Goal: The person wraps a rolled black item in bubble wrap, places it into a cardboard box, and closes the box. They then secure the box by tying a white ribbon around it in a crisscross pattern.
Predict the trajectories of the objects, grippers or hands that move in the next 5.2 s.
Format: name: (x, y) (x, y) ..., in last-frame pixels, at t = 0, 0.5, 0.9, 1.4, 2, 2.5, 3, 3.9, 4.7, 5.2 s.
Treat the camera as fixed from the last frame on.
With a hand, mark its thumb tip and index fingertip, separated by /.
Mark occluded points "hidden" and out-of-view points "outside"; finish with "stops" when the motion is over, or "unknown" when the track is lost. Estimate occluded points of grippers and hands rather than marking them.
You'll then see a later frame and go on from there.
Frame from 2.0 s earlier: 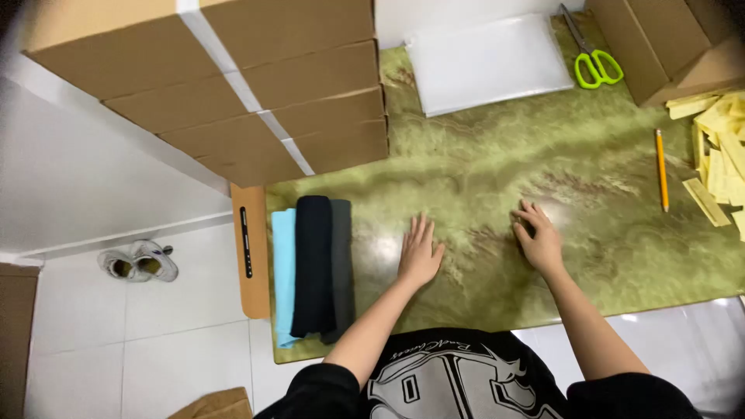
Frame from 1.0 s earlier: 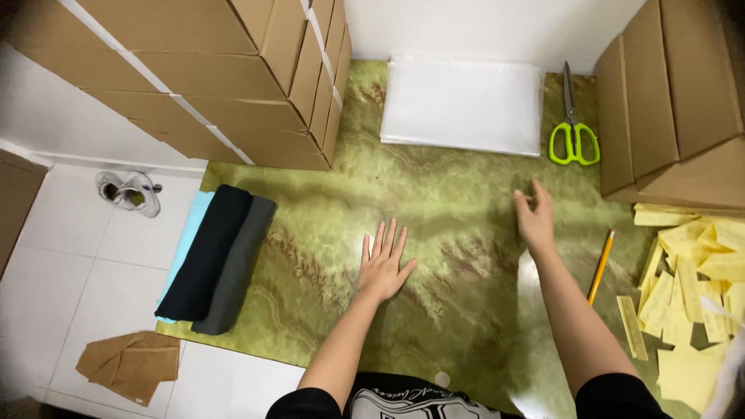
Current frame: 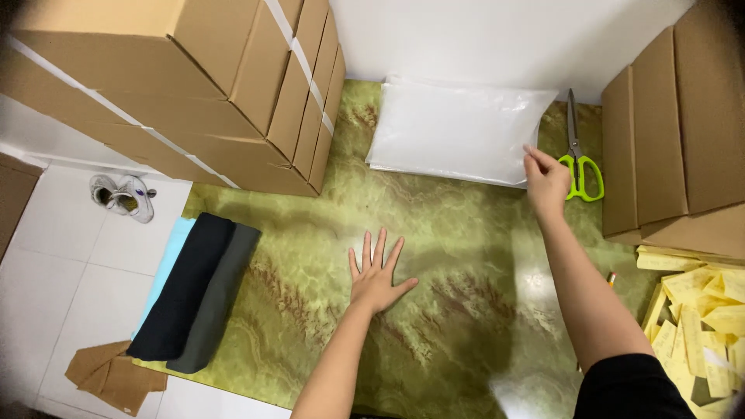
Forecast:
clear plastic bag: (460, 132) (437, 238) (404, 262) (437, 271) (464, 269) (460, 268) (421, 257) (422, 276) (417, 291) (391, 296)
left hand: (420, 280)/(403, 238) (350, 239)/(351, 229) (344, 281)/(334, 259) (365, 267)/(368, 239) (377, 258)/(374, 231) (409, 361)/(409, 351) (354, 354)/(352, 352) (395, 353)/(397, 352) (379, 383)/(380, 385) (342, 399)/(341, 402)
right hand: (527, 159)/(528, 146) (437, 322)/(421, 312) (476, 294)/(494, 264) (523, 310)/(531, 312) (448, 353)/(446, 351) (411, 356)/(411, 360) (514, 329)/(509, 332) (414, 359)/(419, 340) (392, 296)/(403, 263) (366, 308)/(379, 270)

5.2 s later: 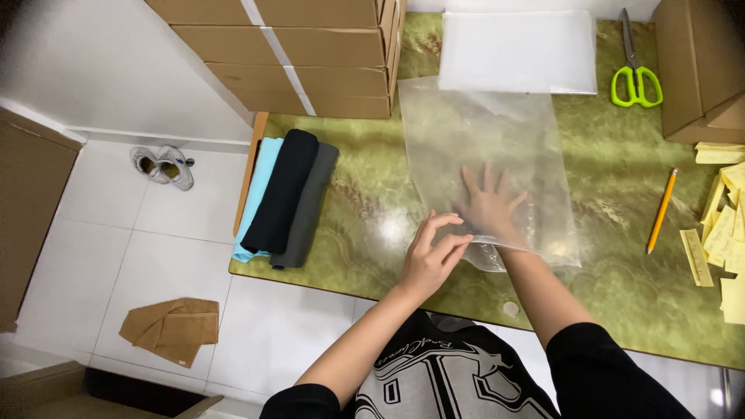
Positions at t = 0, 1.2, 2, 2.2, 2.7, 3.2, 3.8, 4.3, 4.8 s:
clear plastic bag: (489, 172) (466, 180) (451, 188) (451, 188) (461, 178) (458, 179) (455, 186) (474, 206) (482, 210)
rolled black cloth: (281, 192) (288, 186) (420, 252) (478, 269) (533, 299) (471, 314) (494, 248) (502, 243) (490, 258)
left hand: (466, 241)/(467, 240) (303, 197)/(273, 187) (419, 272)/(410, 233) (442, 262)/(442, 253) (413, 263)/(421, 258) (407, 254)/(428, 225) (408, 262)/(441, 238) (421, 274)/(452, 265) (405, 273)/(395, 246)
right hand: (452, 202)/(462, 169) (458, 270)/(454, 271) (435, 239)/(415, 239) (487, 253)/(478, 247) (543, 277)/(545, 286) (453, 307)/(462, 289) (502, 235)/(504, 239) (514, 241)/(504, 243) (489, 268)/(522, 257)

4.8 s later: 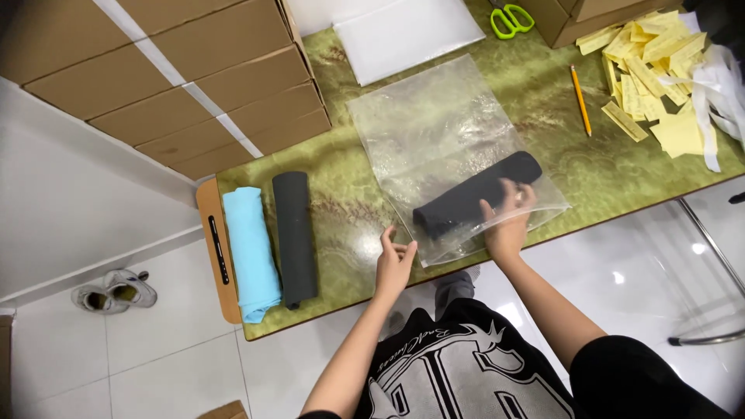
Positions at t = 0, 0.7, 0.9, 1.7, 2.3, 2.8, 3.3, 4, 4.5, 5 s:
clear plastic bag: (451, 157) (439, 155) (435, 153) (480, 161) (476, 151) (475, 144) (477, 149) (476, 162) stops
rolled black cloth: (477, 194) (461, 171) (454, 164) (490, 180) (471, 127) (463, 83) stops
left hand: (415, 244)/(393, 228) (436, 252)/(405, 210) (423, 252)/(393, 212) (432, 245)/(403, 204) (430, 235)/(403, 185) (432, 247)/(407, 214) (431, 246)/(419, 227) (410, 232)/(410, 236) (402, 210)/(387, 197) (438, 136)/(430, 106)
right hand: (481, 205)/(502, 179) (445, 221)/(439, 194) (493, 189)/(465, 170) (460, 218)/(464, 191) (447, 161)/(448, 138) (439, 117)/(440, 94) (491, 142)/(525, 112) (508, 253)/(513, 238) (521, 187)/(520, 176) (483, 117)/(484, 91)

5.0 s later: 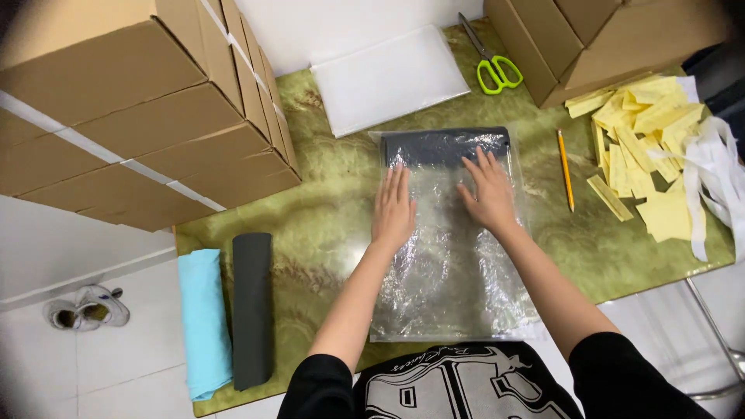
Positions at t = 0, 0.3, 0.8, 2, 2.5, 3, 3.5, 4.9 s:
left hand: (412, 204)/(405, 172) (420, 214)/(406, 188) (422, 205)/(412, 179) (391, 300)/(382, 274) (477, 325)/(484, 319) (523, 331)/(528, 326) (459, 338)/(456, 335) (374, 207)/(373, 207)
right hand: (461, 187)/(464, 160) (458, 195)/(459, 170) (463, 192)/(466, 172) (518, 298)/(539, 282) (553, 327)/(548, 329) (548, 326)/(541, 333) (541, 324)/(536, 328) (526, 202)/(530, 205)

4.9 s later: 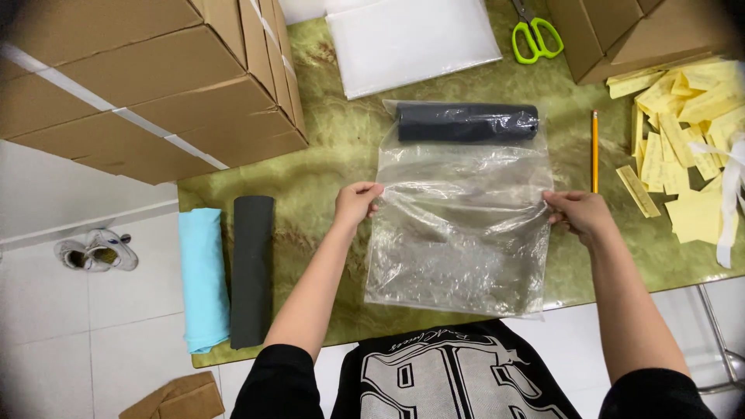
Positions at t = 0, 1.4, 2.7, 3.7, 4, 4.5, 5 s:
clear plastic bag: (461, 204) (436, 232) (431, 225) (441, 220) stops
rolled black cloth: (467, 122) (442, 208) (435, 201) (449, 203) stops
left hand: (382, 185)/(381, 185) (345, 257)/(341, 254) (411, 250)/(402, 216) (379, 283)/(367, 247) (430, 224)/(430, 194) (689, 32)/(711, 19) outside
right hand: (546, 194)/(550, 198) (497, 292)/(510, 291) (525, 190)/(533, 179) (475, 284)/(493, 262) (535, 232)/(558, 208) outside outside

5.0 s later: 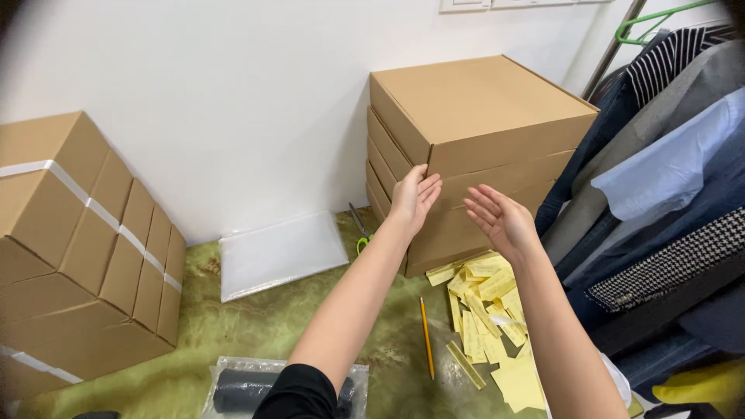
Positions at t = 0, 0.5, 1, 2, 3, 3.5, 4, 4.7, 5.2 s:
clear plastic bag: (270, 393) (270, 393) (270, 393) (270, 393) (270, 393) (270, 393) (270, 393) outside outside
rolled black cloth: (268, 391) (268, 391) (268, 391) (268, 391) (268, 391) (268, 391) (268, 391) (288, 395) outside
brown cardboard box with hinged lid: (480, 109) (505, 112) (500, 122) (299, 282) (320, 296) (307, 270) (316, 280) (326, 291) (326, 291)
left hand: (427, 164)/(423, 175) (469, 141)/(446, 166) (455, 147)/(433, 173) (191, 359)/(215, 366) (273, 344)/(280, 346) (247, 189)/(235, 185) (272, 219)/(258, 209) outside outside
right hand: (491, 192)/(481, 186) (495, 179)/(485, 177) (521, 200)/(503, 195) (404, 278)/(385, 289) (406, 296)/(397, 301) (398, 306)/(392, 294) (406, 309)/(400, 302) (354, 403)/(366, 407) outside

